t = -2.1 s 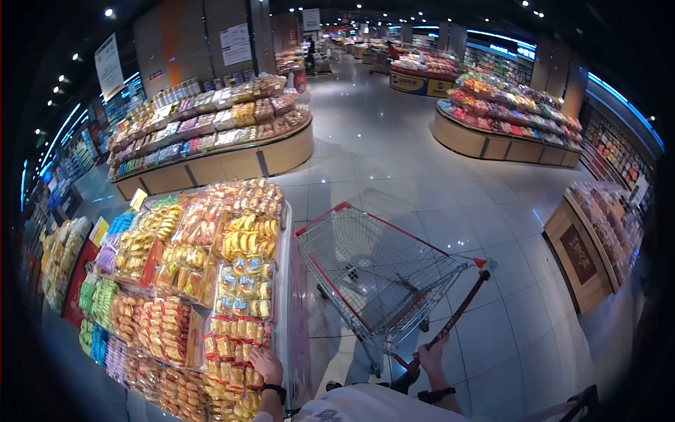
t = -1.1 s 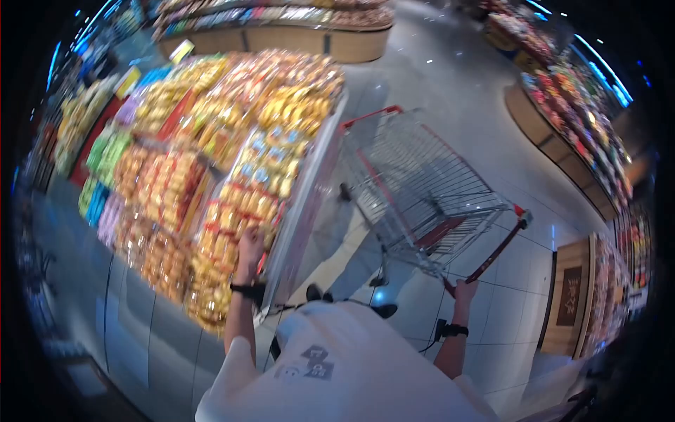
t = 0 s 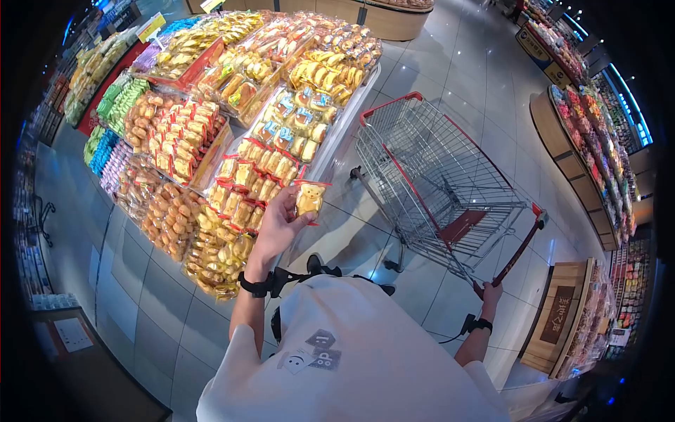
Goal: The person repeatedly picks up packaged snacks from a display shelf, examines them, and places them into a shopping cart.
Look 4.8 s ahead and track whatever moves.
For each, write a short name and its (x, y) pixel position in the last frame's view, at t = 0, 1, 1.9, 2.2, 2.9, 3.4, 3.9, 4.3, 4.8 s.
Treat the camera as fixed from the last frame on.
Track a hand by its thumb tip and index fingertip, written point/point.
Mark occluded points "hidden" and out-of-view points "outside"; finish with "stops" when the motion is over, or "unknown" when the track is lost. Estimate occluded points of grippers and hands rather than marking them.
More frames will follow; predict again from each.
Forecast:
red-trimmed wire shopping cart: (441, 188) (428, 205) (424, 221) (423, 229) (420, 242) stops
yellow cake packet with red edges: (310, 199) (310, 213) (316, 224) (326, 222) (336, 223) (364, 240) (390, 268) (439, 272) (435, 310)
left hand: (313, 214)/(308, 190) (301, 194)/(319, 218) (310, 203)/(326, 227) (320, 198)/(336, 227) (331, 200)/(344, 228) (351, 211)/(365, 232) (366, 266)/(377, 247) (289, 232)/(280, 216) (279, 227)/(272, 219)
right hand: (485, 284)/(493, 278) (447, 286)/(463, 284) (453, 306)/(462, 306) (439, 310)/(449, 313) (413, 308)/(427, 301) (383, 282)/(395, 259) (386, 256)/(386, 245) (427, 265)/(426, 265) (416, 307)/(414, 306)

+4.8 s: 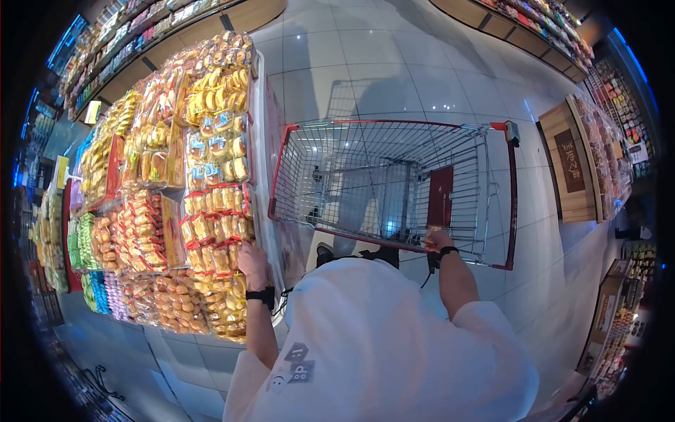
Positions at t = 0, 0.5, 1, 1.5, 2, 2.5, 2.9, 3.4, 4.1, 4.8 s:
yellow cake packet with red edges: (435, 235) (409, 223) stops
yellow cake packet with red edges: hidden hidden (241, 250) (248, 250) (300, 218) (323, 219) (323, 219) (358, 205) (427, 229) (404, 201)
left hand: (256, 249)/(247, 247) (253, 250)/(247, 248) (249, 253)/(241, 249) (240, 255)/(238, 251) (284, 230)/(278, 220) (320, 240)/(309, 234) (318, 234)/(311, 234) (316, 235)/(313, 230) (248, 239)/(247, 242) (248, 240)/(237, 238)
right hand: (429, 236)/(427, 236) (430, 239)/(431, 241) (433, 231)/(429, 234) (411, 196)/(411, 196) (329, 233)/(323, 212) (330, 234)/(323, 217) (331, 229)/(325, 215) (360, 210)/(358, 197) (426, 228)/(427, 229) (426, 231)/(425, 232)

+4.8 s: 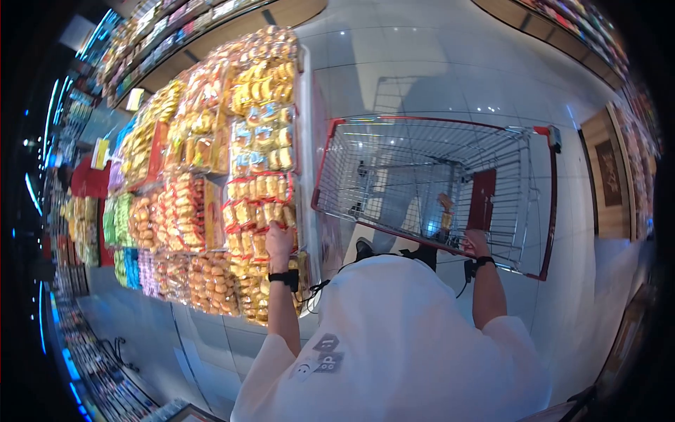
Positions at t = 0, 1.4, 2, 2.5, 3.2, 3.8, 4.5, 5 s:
yellow cake packet with red edges: (275, 219) (342, 221) (401, 213) (474, 176) (470, 220) (428, 199) stops
left hand: (289, 228)/(278, 226) (323, 239)/(329, 238) (401, 239)/(403, 232) (395, 240)/(395, 233) (378, 244)/(374, 239) (300, 247)/(291, 246) (260, 247)/(242, 251) (260, 247)/(247, 248)
right hand: (465, 233)/(464, 234) (380, 222)/(375, 201) (423, 216)/(415, 197) (491, 172)/(485, 163) (472, 210)/(471, 213) (478, 210)/(471, 215) (474, 214)/(472, 216) (462, 207)/(463, 207)

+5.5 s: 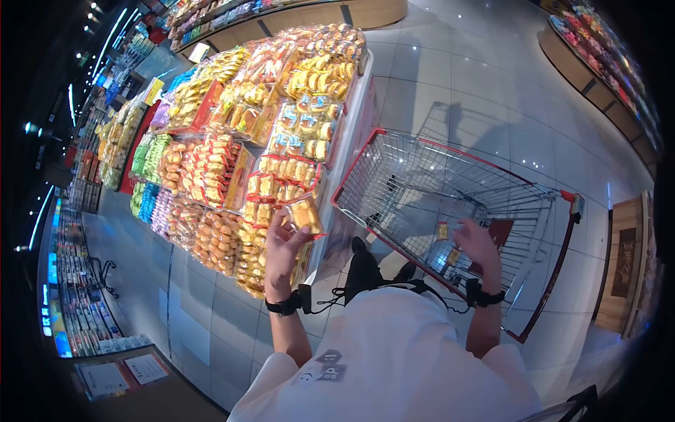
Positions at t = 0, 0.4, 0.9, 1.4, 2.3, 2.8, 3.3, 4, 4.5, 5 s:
yellow cake packet with red edges: (305, 216) (394, 229) (429, 227) (418, 231) (467, 264) (461, 244) stops
yellow cake packet with red edges: hidden hidden hidden hidden hidden hidden hidden (261, 212) (258, 208) (335, 184)
left hand: (307, 228)/(297, 207) (396, 251)/(399, 221) (434, 248)/(433, 222) (421, 254)/(419, 229) (391, 264)/(392, 248) (361, 262)/(359, 251) (291, 229)/(277, 219) (267, 221)/(253, 215) (265, 216)/(250, 211) (337, 198)/(321, 174)
right hand: (454, 235)/(459, 224) (429, 259)/(431, 243) (440, 244)/(438, 233) (430, 242)/(428, 233) (468, 264)/(470, 263) (469, 267)/(466, 267) (474, 266)/(470, 267) (476, 239)/(472, 240) (437, 200)/(437, 199) (356, 195)/(353, 188)

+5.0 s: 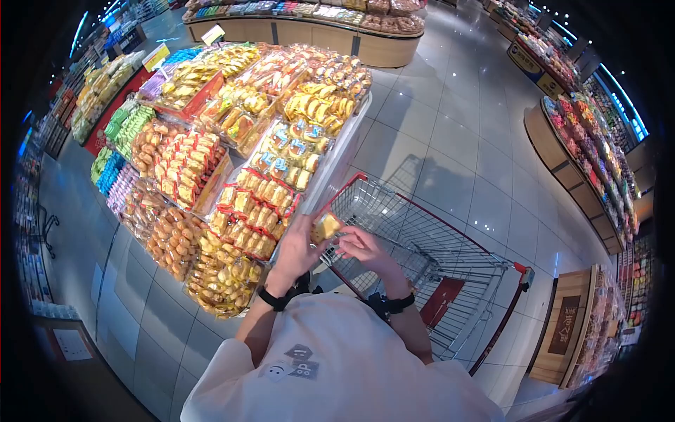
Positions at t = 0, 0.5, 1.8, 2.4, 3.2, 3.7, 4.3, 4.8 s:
yellow cake packet with red edges: (327, 227) (357, 246) (408, 311) (425, 270) stops
yellow cake packet with red edges: hidden hidden hidden hidden (220, 218) (220, 218) (219, 218) (267, 223)
left hand: (325, 240)/(316, 214) (353, 243)/(348, 239) (334, 247)/(336, 236) (318, 250)/(320, 240) (211, 226)/(202, 219) (228, 224)/(212, 211) (225, 223)/(207, 210) (274, 233)/(259, 212)
right hand: (344, 242)/(340, 233) (362, 245)/(357, 240) (408, 308)/(406, 311) (421, 305)/(419, 309) (406, 308)/(405, 311) (401, 310)/(400, 313) (403, 298)/(399, 301) (391, 263)/(389, 263)

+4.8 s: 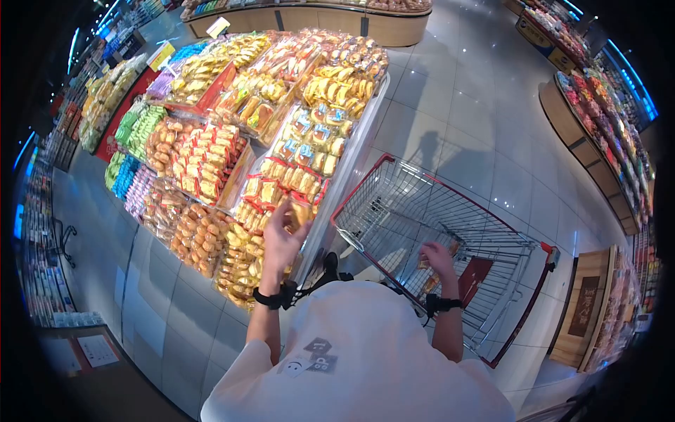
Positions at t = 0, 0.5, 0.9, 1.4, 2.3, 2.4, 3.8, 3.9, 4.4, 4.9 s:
yellow cake packet with red edges: (301, 213) (393, 242) (404, 255) (407, 253) (445, 237) (472, 247) (459, 306) (458, 310) (456, 310) hidden
left hand: (309, 224)/(291, 203) (398, 259)/(391, 217) (393, 262)/(392, 250) (397, 256)/(395, 245) (394, 246)/(396, 237) (385, 245)/(388, 236) (429, 267)/(431, 266) (436, 273)/(438, 273) (435, 281)/(436, 279) (405, 255)/(402, 246)
right hand: (424, 246)/(422, 246) (400, 256)/(391, 242) (411, 258)/(408, 243) (412, 253)/(410, 244) (451, 242)/(453, 230) (473, 248)/(473, 241) (448, 308)/(447, 307) (447, 314)/(449, 312) (443, 320)/(443, 318) (422, 283)/(420, 279)

